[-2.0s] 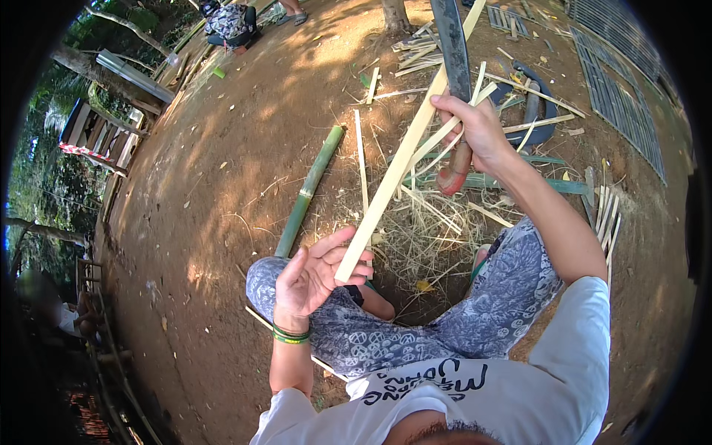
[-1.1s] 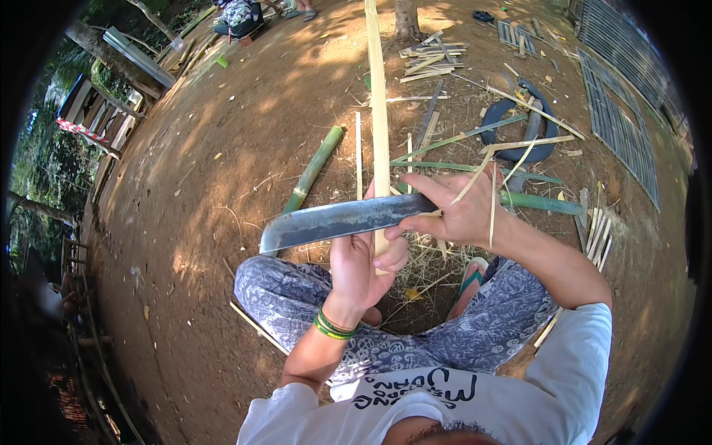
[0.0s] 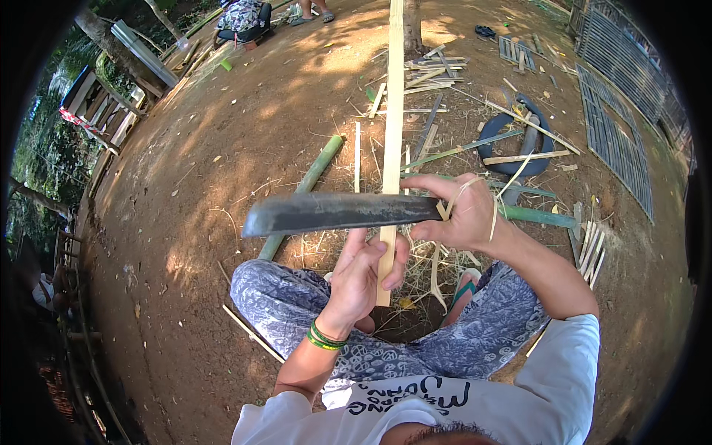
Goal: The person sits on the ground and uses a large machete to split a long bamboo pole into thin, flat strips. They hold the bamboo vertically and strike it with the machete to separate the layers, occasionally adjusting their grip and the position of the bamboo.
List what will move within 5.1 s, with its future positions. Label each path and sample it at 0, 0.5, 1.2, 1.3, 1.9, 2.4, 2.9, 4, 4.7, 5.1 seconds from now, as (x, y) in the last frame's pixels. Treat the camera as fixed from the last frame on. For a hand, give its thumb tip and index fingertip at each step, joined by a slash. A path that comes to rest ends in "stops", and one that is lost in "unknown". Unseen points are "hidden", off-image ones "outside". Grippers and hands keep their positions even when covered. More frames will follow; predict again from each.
machete with reddish handle: (367, 210) (517, 87) (488, 88) (466, 92) (373, 244) (367, 238) (367, 257) (364, 199) (476, 92) (533, 102)
long flat pale bamboo strip: (393, 145) (457, 147) (427, 140) (392, 147) (370, 162) (369, 166) (367, 164) (367, 159) (439, 180) (449, 190)
bunch of short thin bamboo shavings: (456, 200) (487, 168) (472, 159) (462, 160) (457, 210) (458, 213) (459, 229) (462, 218) (482, 150) (510, 135)
left hand: (381, 243)/(391, 211) (391, 246)/(394, 228) (407, 258)/(390, 221) (400, 252)/(389, 217) (328, 228)/(376, 200) (317, 235)/(382, 208) (308, 227)/(375, 196) (365, 236)/(374, 205) (407, 294)/(401, 270) (353, 348)/(347, 327)
right hand: (409, 227)/(413, 188) (483, 120)/(470, 125) (478, 113)/(447, 125) (473, 121)/(443, 135) (405, 257)/(406, 218) (404, 247)/(402, 201) (397, 272)/(394, 216) (415, 219)/(412, 186) (457, 125)/(441, 135) (510, 98)/(497, 107)

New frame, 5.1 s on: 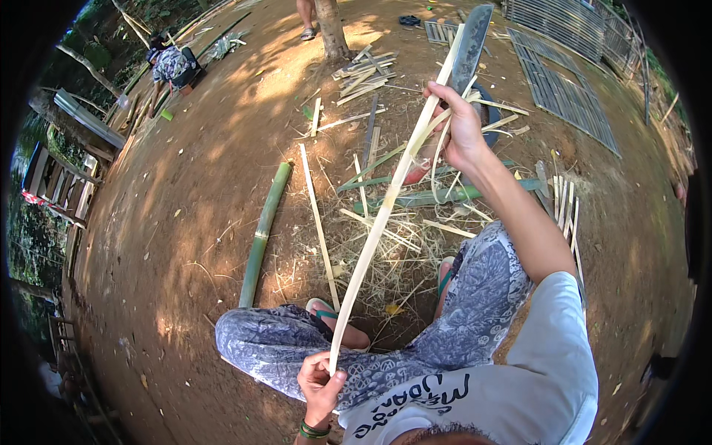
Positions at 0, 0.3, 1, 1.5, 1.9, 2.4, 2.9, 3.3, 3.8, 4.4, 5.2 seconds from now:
machete with reddish handle: (458, 80) (442, 75) (484, 75) (470, 69) (482, 66) (503, 54) (309, 212) (310, 219) (321, 219) (321, 239) (314, 222)
long flat pale bamboo strip: (392, 195) (388, 206) (351, 211) (364, 233) (350, 245) (356, 247) (318, 206) (322, 204) (319, 204) (309, 217) (315, 211)
bunch of short thin bamboo shavings: (443, 120) (429, 129) (452, 125) (441, 141) (438, 143) (465, 117) (403, 207) (409, 204) (425, 193) (420, 206) (411, 200)
left hand: (346, 370)/(335, 351) (360, 324)/(348, 286) (336, 285)/(342, 253) (346, 295)/(349, 271) (339, 295)/(347, 279) (329, 312)/(340, 283) (303, 230)/(310, 193) (309, 235)/(320, 204) (310, 240)/(328, 218) (303, 245)/(319, 225) (310, 250)/(324, 223)
right hand: (433, 83)/(423, 96) (408, 98)/(407, 115) (446, 75)/(435, 78) (421, 90)/(410, 84) (431, 85)/(426, 76) (480, 60)/(458, 66) (345, 233)/(362, 208) (347, 236)/(370, 203) (353, 235)/(364, 193) (349, 244)/(362, 198) (346, 236)/(362, 203)

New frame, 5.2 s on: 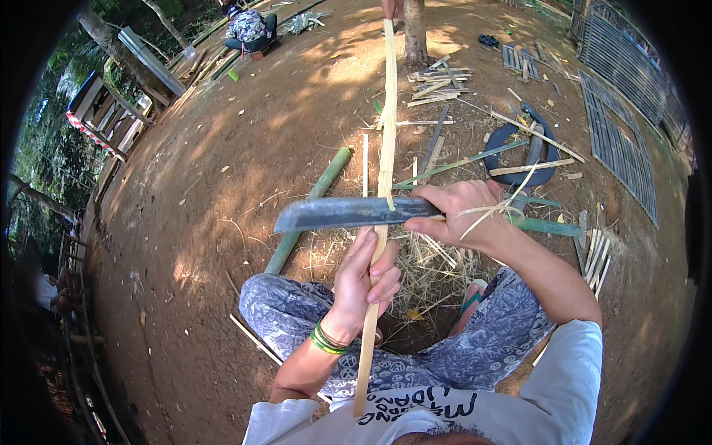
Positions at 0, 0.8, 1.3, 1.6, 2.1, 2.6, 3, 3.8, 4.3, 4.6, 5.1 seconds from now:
machete with reddish handle: (378, 210) (371, 189) (366, 203) (365, 207) (448, 125) (403, 163) (377, 208) (378, 225) (441, 115) (384, 228) (385, 231)
long flat pale bamboo strip: (384, 200) (403, 194) (400, 217) (394, 224) (348, 210) (363, 197) (381, 191) (396, 192) (406, 204) (400, 193) (403, 193)
bunch of short thin bamboo shavings: (473, 214) (453, 215) (449, 216) (444, 221) (483, 189) (467, 197) (475, 204) (476, 219) (517, 169) (483, 221) (482, 217)
left hand: (370, 235)/(389, 214) (404, 210)/(404, 189) (397, 221)/(412, 220) (390, 230)/(403, 223) (343, 211)/(359, 195) (355, 200)/(373, 172) (370, 205)/(383, 172) (383, 222)/(393, 188) (381, 254)/(395, 218) (385, 230)/(398, 195) (391, 232)/(395, 193)
right hand: (407, 231)/(427, 205) (415, 215)/(419, 202) (416, 222)/(420, 205) (415, 225)/(419, 209) (460, 157)/(472, 145) (433, 187)/(441, 175) (407, 224)/(419, 172) (408, 239)/(417, 177) (453, 167)/(468, 129) (413, 242)/(424, 177) (411, 250)/(421, 182)

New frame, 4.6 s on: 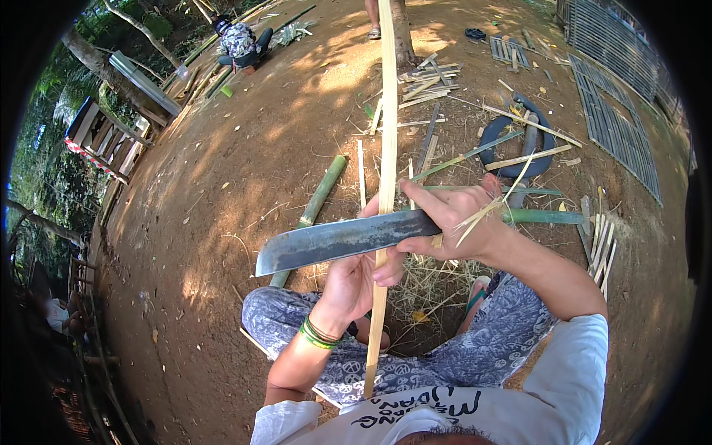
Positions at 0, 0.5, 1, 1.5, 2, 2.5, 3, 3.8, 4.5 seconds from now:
machete with reddish handle: (373, 234) (375, 237) (445, 95) (408, 130) (421, 106) (394, 143) (431, 112) (425, 138) (492, 218)
long flat pale bamboo strip: (386, 198) (388, 198) (386, 207) (407, 194) (406, 185) (382, 196) (421, 189) (303, 199) (245, 173)
bunch of short thin bamboo shavings: (473, 219) (472, 215) (484, 171) (454, 200) (454, 197) (450, 203) (459, 191) (456, 194) hidden
left hand: (373, 236)/(385, 200) (378, 238)/(382, 199) (372, 264)/(379, 223) (408, 234)/(394, 196) (411, 234)/(394, 196) (379, 218)/(375, 185) (413, 223)/(417, 191) (303, 203)/(314, 183) (230, 149)/(237, 143)
right hand: (402, 246)/(410, 180) (402, 253)/(408, 185) (450, 146)/(459, 130) (416, 192)/(426, 195) (419, 171)/(418, 165) (417, 184)/(425, 185) (427, 166)/(434, 179) (432, 172)/(440, 172) (520, 239)/(527, 226)

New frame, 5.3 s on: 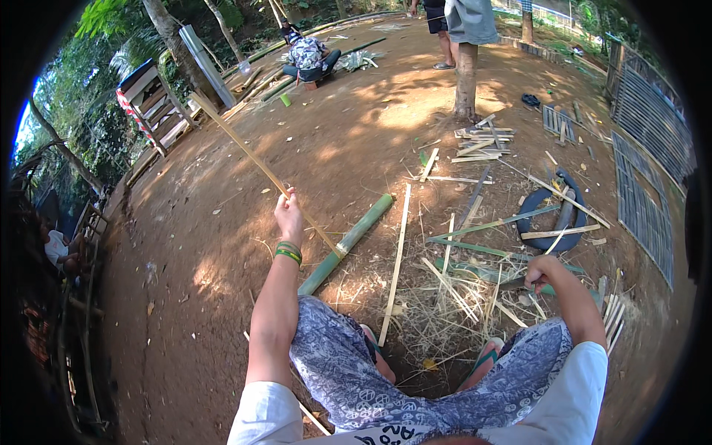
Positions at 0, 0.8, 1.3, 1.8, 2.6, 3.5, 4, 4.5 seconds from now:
machete with reddish handle: (510, 285) (515, 280) (525, 258) (495, 182) (494, 158) (480, 167) stops
long flat pale bamboo strip: (278, 184) (327, 177) (349, 168) (380, 160) (453, 187) (464, 188) stops
left hand: (294, 194)/(295, 189) (342, 196)/(336, 193) (361, 186)/(359, 191) (390, 174)/(392, 176) (451, 208)/(447, 213) (458, 219)/(455, 221) (457, 215)/(456, 219) (456, 213)/(453, 218)
right hand: (528, 289)/(532, 286) (528, 288)/(533, 287) (534, 252)/(540, 248) (502, 217)/(513, 216) (474, 196)/(484, 195) (466, 208)/(475, 206) stops

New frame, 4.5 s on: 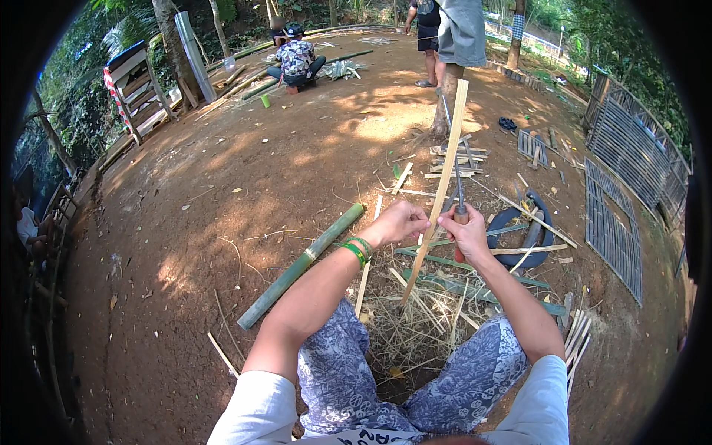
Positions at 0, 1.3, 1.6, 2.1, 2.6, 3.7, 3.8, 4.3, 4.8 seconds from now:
machete with reddish handle: (458, 180) (459, 183) (462, 180) (469, 179) (483, 181) (434, 193) (433, 193) (432, 194) (446, 190)
long flat pale bamboo strip: (439, 200) (443, 207) (447, 203) (455, 201) (461, 206) (431, 209) (431, 209) (430, 210) (438, 211)
left hand: (429, 224)/(425, 229) (414, 234)/(405, 235) (405, 236)/(396, 239) (401, 237)/(389, 240) (392, 208)/(383, 206) (443, 167)/(432, 158) (440, 165)/(431, 160) (433, 160)/(426, 162) (436, 173)/(429, 174)
right hand: (439, 219)/(448, 216) (441, 218)/(450, 217) (443, 215)/(452, 215) (447, 213)/(455, 213) (460, 212)/(468, 213) (429, 235)/(436, 232) (429, 235)/(436, 233) (428, 236)/(435, 233) (435, 229)/(442, 229)

